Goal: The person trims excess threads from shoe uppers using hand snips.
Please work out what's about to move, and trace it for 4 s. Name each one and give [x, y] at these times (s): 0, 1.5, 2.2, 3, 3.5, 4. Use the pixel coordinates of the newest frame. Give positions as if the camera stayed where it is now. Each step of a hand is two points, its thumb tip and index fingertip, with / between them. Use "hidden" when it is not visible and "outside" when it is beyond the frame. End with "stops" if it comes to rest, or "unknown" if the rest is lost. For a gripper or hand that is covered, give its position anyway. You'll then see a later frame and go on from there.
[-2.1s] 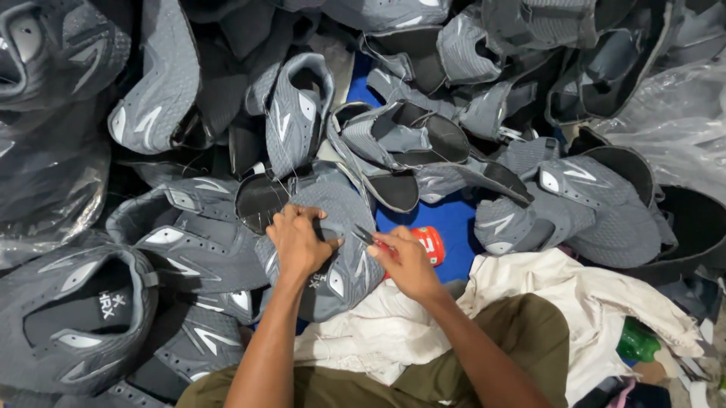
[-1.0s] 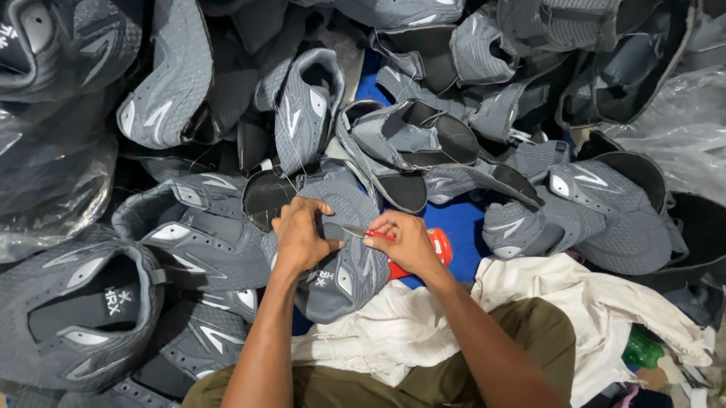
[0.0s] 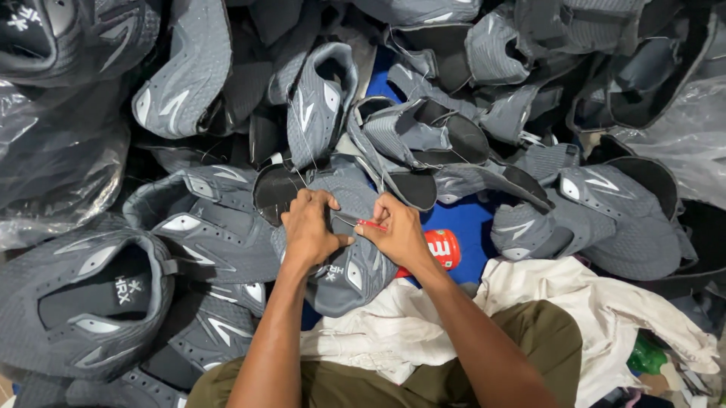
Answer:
red-handled thread snips: [363, 223] [443, 224] [424, 243] [404, 237] [398, 219] [393, 217]
gray shoe upper with black lining: [343, 245] [375, 257] [379, 253] [376, 247] [375, 240] [378, 239]
left hand: [351, 243]/[334, 207] [376, 249]/[354, 226] [376, 255]/[363, 227] [369, 249]/[369, 222] [370, 251]/[375, 209] [368, 251]/[377, 206]
right hand: [360, 228]/[380, 221] [420, 243]/[427, 230] [422, 254]/[422, 234] [402, 248]/[403, 225] [399, 231]/[401, 216] [397, 225]/[396, 210]

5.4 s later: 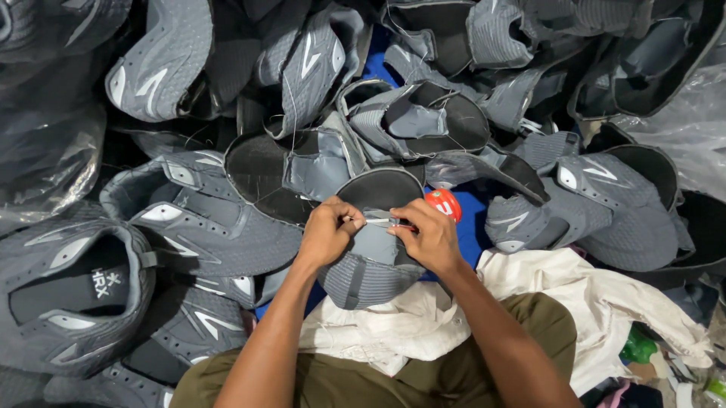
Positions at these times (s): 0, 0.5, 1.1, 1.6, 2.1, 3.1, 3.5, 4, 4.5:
red-handled thread snips: [395, 222] [410, 225] [439, 217] [421, 200] [445, 252] [433, 239] [432, 235] [430, 195] [482, 219]
gray shoe upper with black lining: [374, 240] [374, 244] [361, 231] [353, 218] [350, 209] [350, 215] [360, 218] [365, 224] [410, 232]
left hand: [360, 223]/[359, 220] [338, 196]/[337, 194] [404, 269]/[401, 230] [405, 242]/[403, 237] [394, 222]/[388, 226] [387, 221]/[383, 225] [391, 226]/[388, 227] [221, 164]/[187, 142] [373, 225]/[346, 210]
right hand: [390, 229]/[395, 213] [405, 236]/[414, 218] [422, 225]/[421, 220] [404, 200]/[404, 195] [438, 260]/[443, 238] [424, 248]/[443, 232] [425, 239]/[438, 231] [407, 201]/[427, 185] [459, 229]/[472, 237]

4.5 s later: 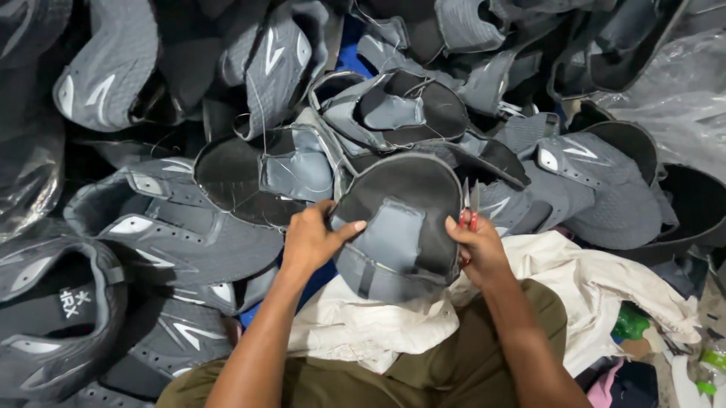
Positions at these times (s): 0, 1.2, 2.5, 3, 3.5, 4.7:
red-handled thread snips: [468, 211] [452, 243] hidden hidden [474, 226] [507, 256]
gray shoe upper with black lining: [397, 229] [366, 253] hidden hidden [406, 235] [435, 271]
left hand: [359, 225]/[332, 211] [270, 217]/[257, 200] unknown
right hand: [446, 222]/[460, 229] [431, 247]/[442, 251] unknown

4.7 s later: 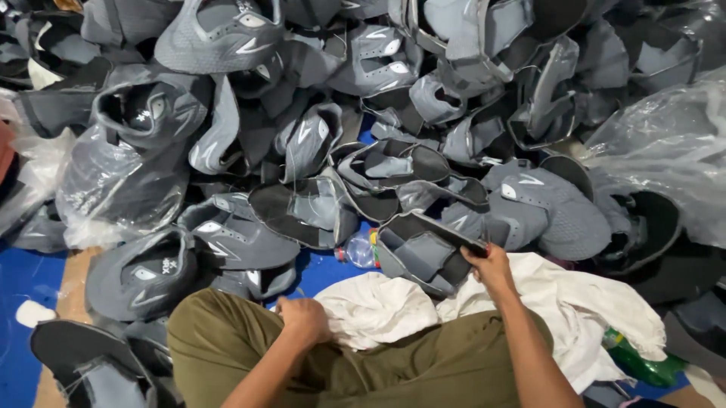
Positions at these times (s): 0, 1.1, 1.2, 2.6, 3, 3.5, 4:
red-handled thread snips: [485, 245] [434, 234] [432, 242] [364, 249] [349, 220] [343, 215] [419, 230]
gray shoe upper with black lining: [427, 254] [369, 242] [370, 246] [365, 245] [356, 239] stops
left hand: [327, 331]/[311, 316] [345, 223]/[347, 218] [345, 220]/[347, 218] [335, 213]/[336, 216] [331, 209]/[330, 210] [324, 205]/[323, 206] [333, 214]/[334, 209]
right hand: [463, 249]/[471, 255] [411, 238]/[420, 239] [409, 244]/[418, 250] [360, 252]/[366, 256] [341, 225]/[356, 220] [338, 219]/[351, 220] [399, 230]/[410, 224]

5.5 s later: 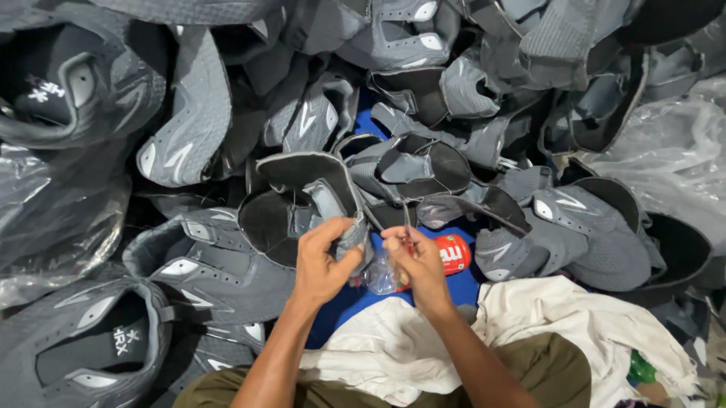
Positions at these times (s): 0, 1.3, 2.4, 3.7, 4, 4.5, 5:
red-handled thread snips: [406, 230] [374, 252] [399, 226] [386, 246] [389, 244] [432, 232] [473, 247]
gray shoe upper with black lining: [320, 209] [334, 218] [331, 224] [348, 223] [352, 223] [374, 229] [395, 242]
left hand: [359, 248]/[355, 227] [327, 219]/[330, 222] [337, 227]/[337, 226] [369, 242]/[367, 242] [366, 242]/[365, 240] [347, 228]/[350, 233] [354, 229]/[352, 218]
right hand: [393, 240]/[387, 236] [365, 261]/[368, 257] [389, 233]/[399, 235] [382, 260]/[402, 258] [388, 255]/[404, 258] [407, 234]/[420, 230] [455, 250]/[452, 251]

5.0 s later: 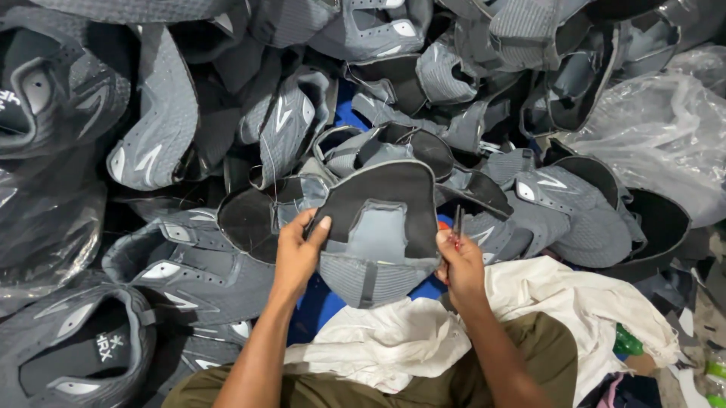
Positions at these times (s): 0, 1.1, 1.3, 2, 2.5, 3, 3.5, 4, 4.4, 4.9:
red-handled thread snips: [456, 232] [391, 262] [367, 251] [341, 235] [464, 240] [434, 258] [438, 255] [443, 244] [469, 251] [450, 246]
gray shoe upper with black lining: [377, 232] [367, 256] [364, 257] [364, 257] [367, 217] [387, 282] [383, 255] [414, 270] [400, 293] [397, 274]
left hand: [333, 223]/[332, 211] [328, 228]/[326, 222] [318, 217]/[321, 220] [291, 202]/[309, 210] [326, 219]/[328, 214] [366, 278]/[361, 265] [339, 226]/[352, 228] [430, 284]/[422, 261] [353, 295]/[369, 280] [388, 335]/[385, 315]
right hand: [438, 236]/[436, 237] [372, 267]/[376, 263] [366, 259]/[367, 260] [334, 240]/[348, 243] [446, 244]/[441, 242] [424, 272]/[432, 269] [424, 264]/[425, 258] [428, 256]/[432, 252] [447, 268]/[455, 258] [437, 263]/[427, 253]

